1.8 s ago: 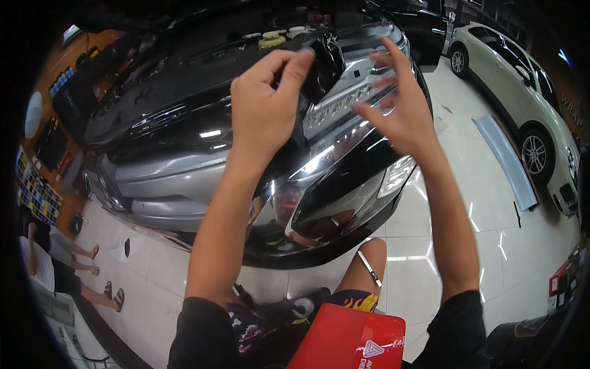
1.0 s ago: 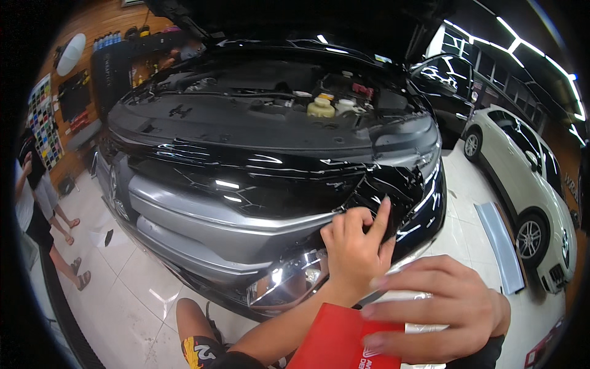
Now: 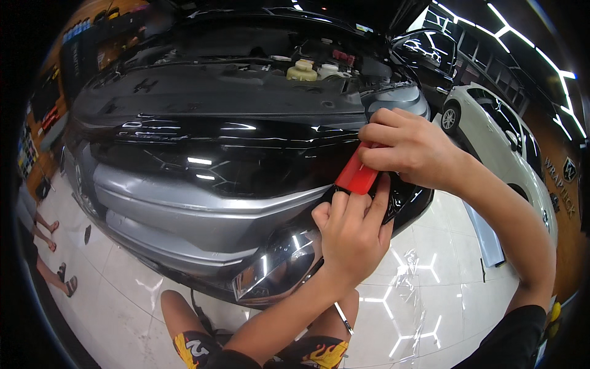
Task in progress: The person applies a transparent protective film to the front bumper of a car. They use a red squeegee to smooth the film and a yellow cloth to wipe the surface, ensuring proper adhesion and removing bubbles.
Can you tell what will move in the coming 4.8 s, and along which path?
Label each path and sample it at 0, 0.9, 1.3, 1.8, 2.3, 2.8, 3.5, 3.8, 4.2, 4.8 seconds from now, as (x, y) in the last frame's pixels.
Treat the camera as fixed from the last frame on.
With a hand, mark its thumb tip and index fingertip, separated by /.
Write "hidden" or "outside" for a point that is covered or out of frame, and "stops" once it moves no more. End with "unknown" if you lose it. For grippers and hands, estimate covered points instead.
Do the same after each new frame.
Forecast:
red squeegee: (360, 169) (362, 159) (374, 145) (386, 130) (356, 176) (380, 133) (381, 292) outside (346, 268) (346, 268)
piece of black wrap film: (387, 192) (389, 190) (379, 181) (391, 175) (389, 199) (381, 172) (369, 182) stops
left hand: (385, 216)/(386, 176) (376, 216)/(378, 176) (381, 213)/(384, 173) (382, 216)/(384, 173) (387, 220)/(386, 179) (383, 218)/(387, 178) (385, 252)/(396, 226) (306, 338)/(318, 329) (208, 298)/(224, 289) (193, 269)/(204, 256)
right hand: (387, 159)/(371, 156) (385, 147)/(378, 148) (399, 125)/(384, 128) (417, 120)/(396, 113) (374, 170)/(364, 168) (400, 132)/(376, 126) (388, 294)/(379, 280) outside (352, 309)/(363, 293) (343, 322)/(347, 318)

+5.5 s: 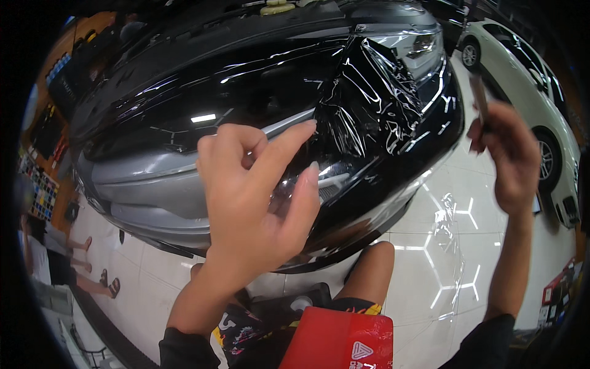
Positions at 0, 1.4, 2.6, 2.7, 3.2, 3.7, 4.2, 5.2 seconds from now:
slim metal utility knife: (479, 103) (334, 55) (342, 55) (343, 55) (352, 44) (359, 39) (364, 25) (367, 12)
left hand: (304, 178)/(306, 131) (307, 185)/(314, 128) (304, 188)/(314, 137) (305, 192)/(312, 128) (304, 189)/(315, 135) (303, 190)/(315, 137) (302, 193)/(316, 136) (306, 194)/(315, 129)
right hand: (486, 139)/(478, 105) (387, 41)/(366, 38) (391, 29)/(364, 35) (390, 29)/(366, 34) (395, 20)/(373, 21) (401, 14)/(378, 14) outside/(373, 4) outside

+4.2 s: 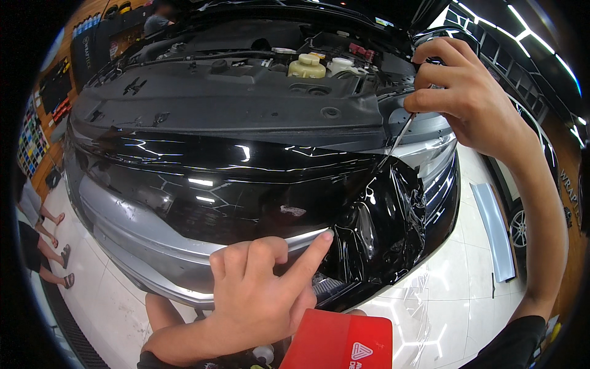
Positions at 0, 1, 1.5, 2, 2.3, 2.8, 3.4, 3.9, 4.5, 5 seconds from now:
slim metal utility knife: (400, 135) (406, 119) (407, 117) (441, 131) (412, 137) (406, 123) (408, 121) (408, 126) (411, 138) (413, 156)
piece of black wrap film: (381, 224) (381, 224) (381, 224) (381, 224) (376, 221) (380, 217) (381, 215) (378, 212) (380, 208) (379, 206)
left hand: (296, 284)/(322, 241) (299, 286)/(323, 236) (300, 282)/(324, 237) (291, 284)/(323, 246) (340, 167)/(356, 137) (374, 143)/(378, 136) (379, 147)/(374, 144) (377, 144)/(375, 142) (380, 142)/(377, 138) (380, 145)/(379, 138)
right hand: (435, 98)/(413, 103) (441, 83)/(417, 88) (442, 82)/(414, 90) (441, 157)/(430, 151) (385, 168)/(400, 157) (393, 159)/(402, 154) (398, 155)/(403, 154) (400, 158)/(403, 154) (398, 155)/(402, 149) (401, 162)/(404, 156)

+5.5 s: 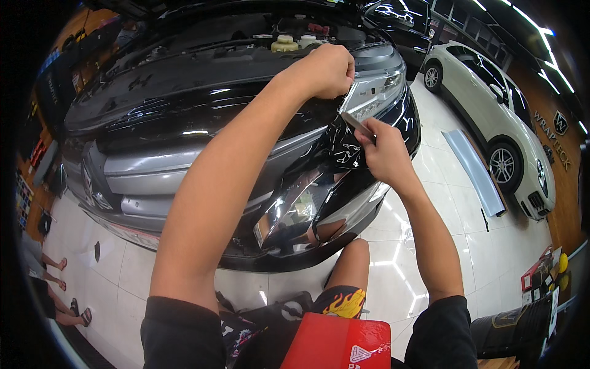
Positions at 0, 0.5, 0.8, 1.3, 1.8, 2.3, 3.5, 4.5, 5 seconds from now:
red squeegee: (340, 343) (340, 343) (340, 343) (340, 343) (373, 136) (349, 107) (360, 106) (404, 52) (367, 104)
slim metal utility knife: (359, 126) (347, 179) (422, 222) (364, 233) (252, 245) (241, 253) (246, 249) stops
piece of black wrap film: (348, 146) (337, 183) (388, 239) (387, 230) stops
left hand: (345, 82)/(344, 80) (348, 80)/(347, 79) (322, 66)/(334, 57) (333, 264)/(340, 261) (238, 230)/(267, 244) (229, 242)/(262, 252) (245, 240)/(277, 249) (235, 237)/(266, 249) (233, 239)/(261, 249)
right hand: (363, 138)/(361, 134) (360, 189)/(356, 185) (416, 230)/(414, 226) (322, 307)/(316, 280) (384, 130)/(375, 125) (357, 91)/(346, 94) (364, 116)/(354, 104) (403, 54)/(406, 45) (363, 114)/(361, 106)

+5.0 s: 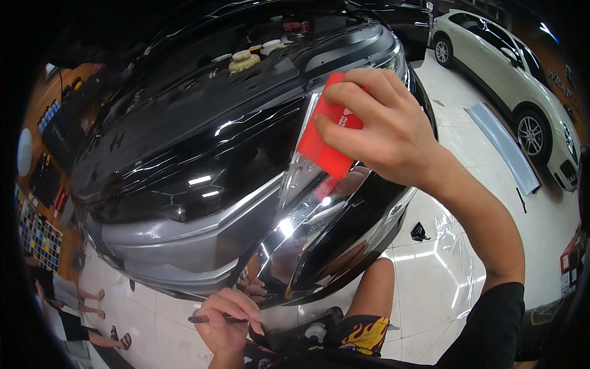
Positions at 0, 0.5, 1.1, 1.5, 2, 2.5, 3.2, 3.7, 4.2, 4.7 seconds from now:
red squeegee: (336, 125) (366, 49) (326, 128) (328, 117) (295, 147) (300, 138) (378, 296) outside outside outside
slim metal utility knife: (219, 320) (222, 317) (222, 320) (225, 319) (224, 319) (231, 315) (235, 311) (223, 309) (273, 349) (332, 322)
left hand: (203, 313)/(238, 314) (210, 309)/(247, 314) (212, 312)/(252, 318) (217, 313)/(256, 318) (215, 312)/(255, 319) (220, 310)/(261, 315) (221, 306)/(258, 309) (204, 304)/(253, 305) (245, 351)/(301, 326) (243, 327)/(248, 293)
right hand: (341, 135)/(329, 130) (385, 47)/(382, 37) (354, 119)/(326, 117) (363, 103)/(345, 97) (344, 101)/(310, 111) (360, 97)/(323, 101) (336, 340)/(315, 331) outside (355, 309)/(366, 292) (331, 339)/(319, 328)

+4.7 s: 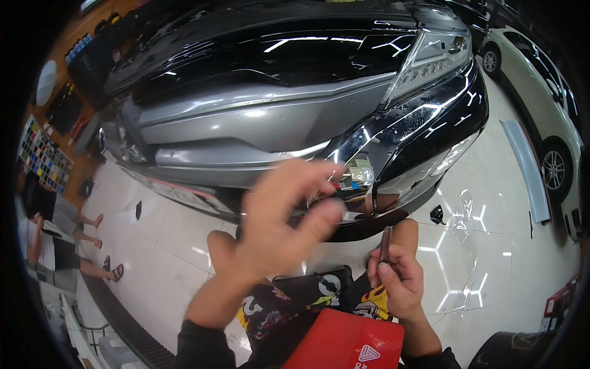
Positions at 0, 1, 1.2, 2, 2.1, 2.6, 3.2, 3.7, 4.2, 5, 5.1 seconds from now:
red squeegee: (350, 341) (350, 341) (350, 341) (397, 78) (394, 74) (400, 77) (391, 79) (453, 140) (420, 77) (349, 68) (327, 61)
slim metal utility knife: (385, 247) (399, 246) stops
left hand: (336, 202)/(337, 173) (193, 80)/(193, 64) (183, 72)/(183, 54) (192, 77)/(183, 53) (186, 77)/(172, 51) (176, 79)/(160, 57) (176, 84)/(154, 59) (188, 83)/(173, 52) (180, 85)/(161, 57) (170, 82)/(149, 58) (170, 76)/(150, 52)
right hand: (381, 267)/(373, 251) (405, 255)/(411, 244) (397, 261)/(414, 228) (292, 93)/(260, 70) (287, 98)/(253, 77) (299, 101)/(249, 76) (310, 111)/(285, 77) (288, 136)/(301, 121) (272, 88)/(262, 84) (259, 93)/(241, 76) (251, 85)/(233, 71)

